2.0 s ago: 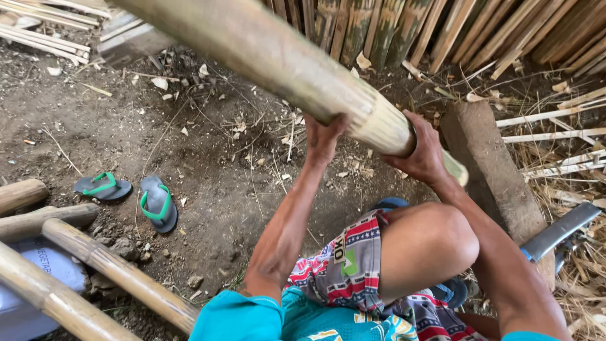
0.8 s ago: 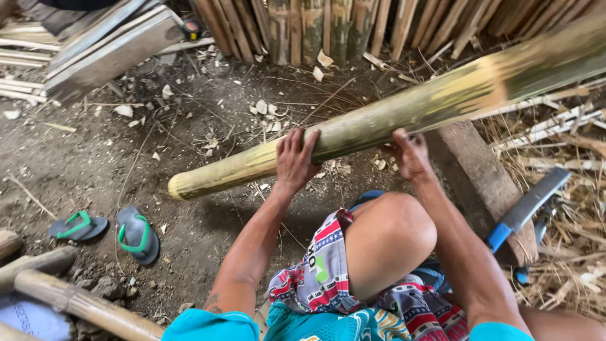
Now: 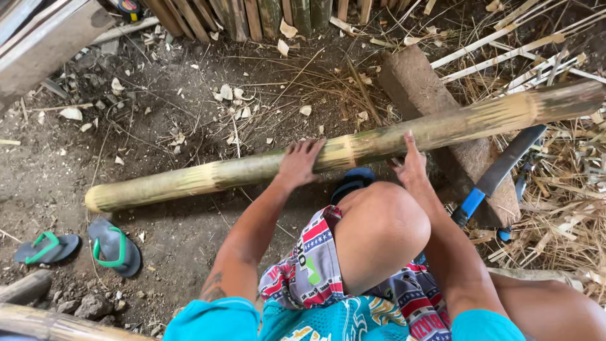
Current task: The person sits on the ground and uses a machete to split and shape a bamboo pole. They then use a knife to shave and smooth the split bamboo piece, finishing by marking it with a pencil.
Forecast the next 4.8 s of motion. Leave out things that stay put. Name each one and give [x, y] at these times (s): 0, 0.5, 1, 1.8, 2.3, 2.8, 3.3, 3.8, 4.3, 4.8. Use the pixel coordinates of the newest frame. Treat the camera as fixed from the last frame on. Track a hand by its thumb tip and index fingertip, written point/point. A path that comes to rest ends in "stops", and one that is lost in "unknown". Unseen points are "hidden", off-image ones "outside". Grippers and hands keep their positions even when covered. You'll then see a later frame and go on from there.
long green bamboo pole: [341, 153] [328, 148] [295, 158] [239, 161] [243, 162] [240, 161] [241, 161] [241, 160] [243, 163] [249, 160]
machete with blue-taped handle: [498, 174] [498, 174] [498, 174] [507, 173] [500, 132] [507, 105] [480, 113] [505, 110] [554, 131] [565, 98]
left hand: [321, 182]/[322, 139] [307, 175]/[319, 129] [335, 176]/[352, 130] [350, 171]/[360, 124] [374, 175]/[380, 128] [391, 174]/[387, 131] [391, 173]/[387, 131] [389, 173]/[387, 131] [390, 178]/[388, 135] [387, 180]/[386, 138]
right hand: [409, 133]/[405, 138] [423, 130]/[417, 125] [385, 149]/[382, 151] [454, 203]/[482, 201] [450, 177]/[473, 171] [457, 172]/[466, 172] [456, 176]/[463, 169] [462, 178]/[474, 170] [484, 177]/[496, 178] [474, 161]/[485, 160]

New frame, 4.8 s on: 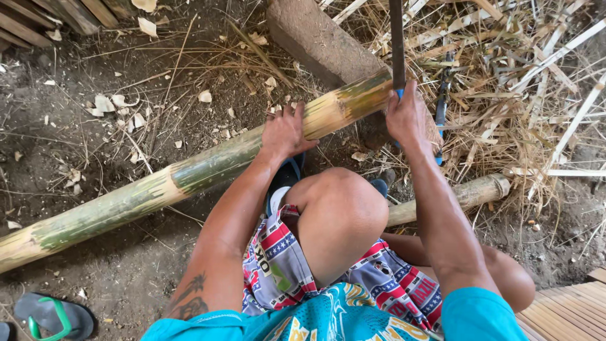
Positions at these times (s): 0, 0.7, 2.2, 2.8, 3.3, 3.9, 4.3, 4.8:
long green bamboo pole: [156, 191] [157, 196] [152, 193] [155, 179] [156, 178] [156, 173] [161, 165] [159, 164]
machete with blue-taped handle: [398, 52] [396, 49] [404, 50] [385, 74] [387, 71] [391, 62] [388, 61] [386, 67]
left hand: [316, 146]/[298, 102] [318, 146]/[298, 102] [320, 142]/[307, 106] [327, 133]/[314, 85] [330, 136]/[315, 91] [328, 132]/[320, 96] [335, 138]/[327, 83] [335, 131]/[324, 80]
right hand: [392, 93]/[403, 87] [392, 90]/[407, 81] [391, 109]/[407, 103] [380, 125]/[393, 122] [380, 124]/[391, 120] [378, 108]/[391, 106] [380, 103]/[397, 91] [376, 104]/[390, 99]

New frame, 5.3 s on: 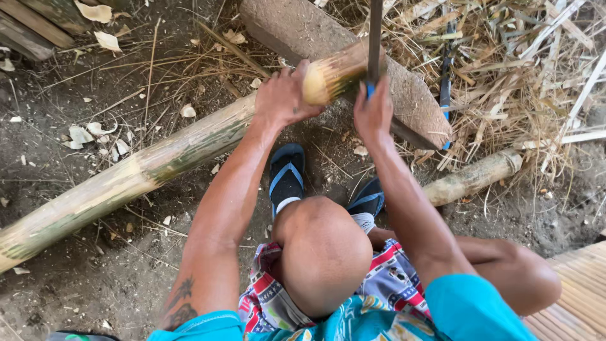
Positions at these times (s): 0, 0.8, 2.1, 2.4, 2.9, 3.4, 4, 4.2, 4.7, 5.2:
long green bamboo pole: [133, 175] [152, 186] [162, 171] [162, 169] [165, 171] [162, 163] [157, 170] [157, 163] [156, 168] [153, 157]
machete with blue-taped handle: [375, 43] [403, 58] [405, 51] [397, 113] [404, 72] [399, 50] [396, 62] [389, 96] [388, 84] [423, 31]
left hand: [324, 118]/[301, 66] [350, 130]/[338, 87] [357, 121]/[345, 70] [353, 112]/[341, 71] [349, 133]/[346, 75] [345, 126]/[336, 65] [351, 116]/[340, 60] [344, 112]/[333, 65] [347, 116]/[342, 85] [342, 120]/[335, 82]
right hand: [363, 85]/[375, 81] [390, 105]/[407, 101] [395, 90]/[412, 87] [387, 159]/[400, 156] [396, 115]/[411, 111] [393, 88]/[408, 82] [388, 103]/[403, 98] [382, 149]/[398, 141] [383, 140]/[399, 134] [427, 86]/[441, 83]

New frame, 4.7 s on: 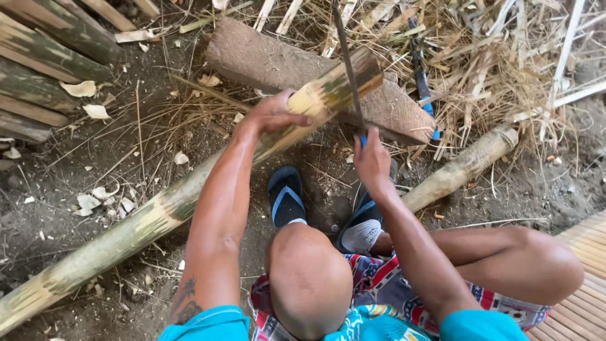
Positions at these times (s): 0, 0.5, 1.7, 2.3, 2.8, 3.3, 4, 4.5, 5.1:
long green bamboo pole: [161, 214] [156, 206] [140, 183] stops
machete with blue-taped handle: [352, 83] [365, 29] [462, 116] [439, 106] stops
knife with blue and black handle: [422, 83] [422, 83] [422, 83] [450, 92] [479, 81] [496, 83] [318, 88] [340, 139] [348, 134]
short pale bamboo club: [457, 172] [457, 172] [457, 172] [455, 162] [493, 151] [529, 120] [412, 127] [392, 146] [384, 146]
left hand: [311, 127]/[303, 98] [308, 131]/[296, 97] [440, 135]/[425, 113] [460, 122]/[441, 116] [465, 113]/[451, 95] [504, 110]/[515, 81] [308, 126]/[290, 105] [338, 169]/[338, 171] [350, 165]/[354, 169]
right hand: [357, 139]/[371, 129] [373, 81]/[386, 75] [459, 152]/[468, 150] [432, 165]/[468, 174] [505, 153]/[487, 150] [557, 130]/[515, 110] [408, 155]/[405, 137] [387, 189]/[405, 149] [382, 190]/[403, 144]

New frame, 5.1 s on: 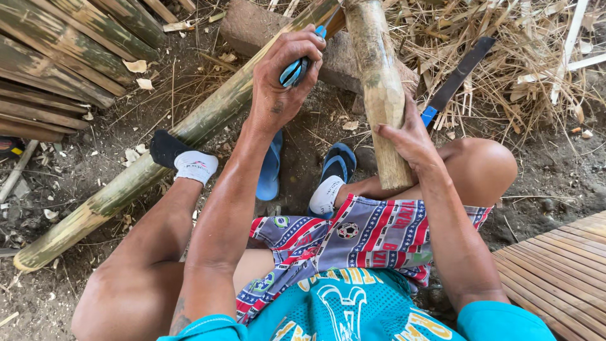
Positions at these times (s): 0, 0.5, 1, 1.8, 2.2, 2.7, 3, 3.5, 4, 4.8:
long green bamboo pole: [180, 142] [180, 142] [180, 142] [180, 142] [180, 142] [180, 142] [180, 142] [180, 142] [203, 134] [265, 111]
knife with blue and black handle: [319, 36] [326, 37] [330, 53] [278, 17] [274, 36] [237, 52] [251, 35] [207, 68] [252, 16] [254, 40]
short pale bamboo club: [381, 90] [382, 90] [417, 71] [395, 37] [333, 51] [465, 2] [292, 85] [251, 104] [287, 99] [337, 76]
left hand: [320, 62]/[319, 57] [322, 71]/[323, 65] [322, 96]/[326, 87] outside/[258, 1] [240, 19]/[251, 36] [209, 48]/[229, 60] [266, 14]/[266, 30] [229, 52]/[226, 69] [271, 2]/[268, 24] outside
right hand: [378, 129]/[400, 87] [377, 130]/[403, 88] [406, 108]/[434, 71] [390, 83]/[423, 35] [332, 98]/[361, 44] [427, 14]/outside [304, 120]/[316, 75] [257, 138]/[268, 99] [284, 129]/[305, 95] [344, 115]/[362, 87]

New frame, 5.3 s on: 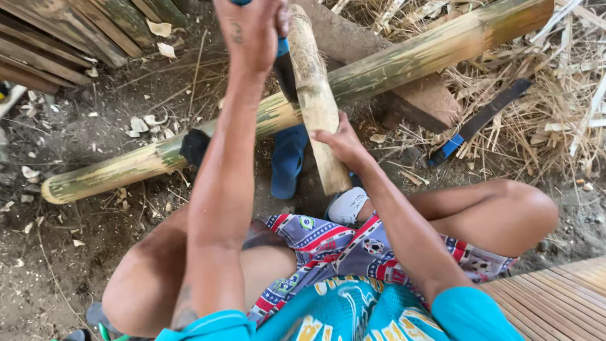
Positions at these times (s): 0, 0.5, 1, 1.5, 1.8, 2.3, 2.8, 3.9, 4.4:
long green bamboo pole: [289, 106] [289, 106] [325, 84] [460, 74] [437, 78] [437, 78] [437, 78] [420, 73] [449, 50]
knife with blue and black handle: [281, 52] [205, 70] [295, 44] [404, 42] [400, 49] [303, 53] [276, 62] [251, 75] [338, 54]
short pale bamboo club: [316, 99] [415, 65] [301, 124] [563, 91] [399, 103] [558, 88] [358, 96] [285, 120] [314, 66]
left hand: outside/[266, 15] [129, 34]/[153, 51] [321, 27]/[310, 46] outside/[376, 16] [461, 3]/[443, 14] [257, 1]/[264, 21] [272, 12]/[264, 20] [235, 35]/[235, 48] [363, 38]/[358, 49]
right hand: [312, 133]/[330, 108] [378, 91]/[396, 76] [294, 146]/[309, 123] [538, 89]/[573, 78] [394, 134]/[407, 107] [545, 95]/[554, 91] [358, 137]/[374, 116] [285, 138]/[304, 120] [317, 137]/[354, 101]

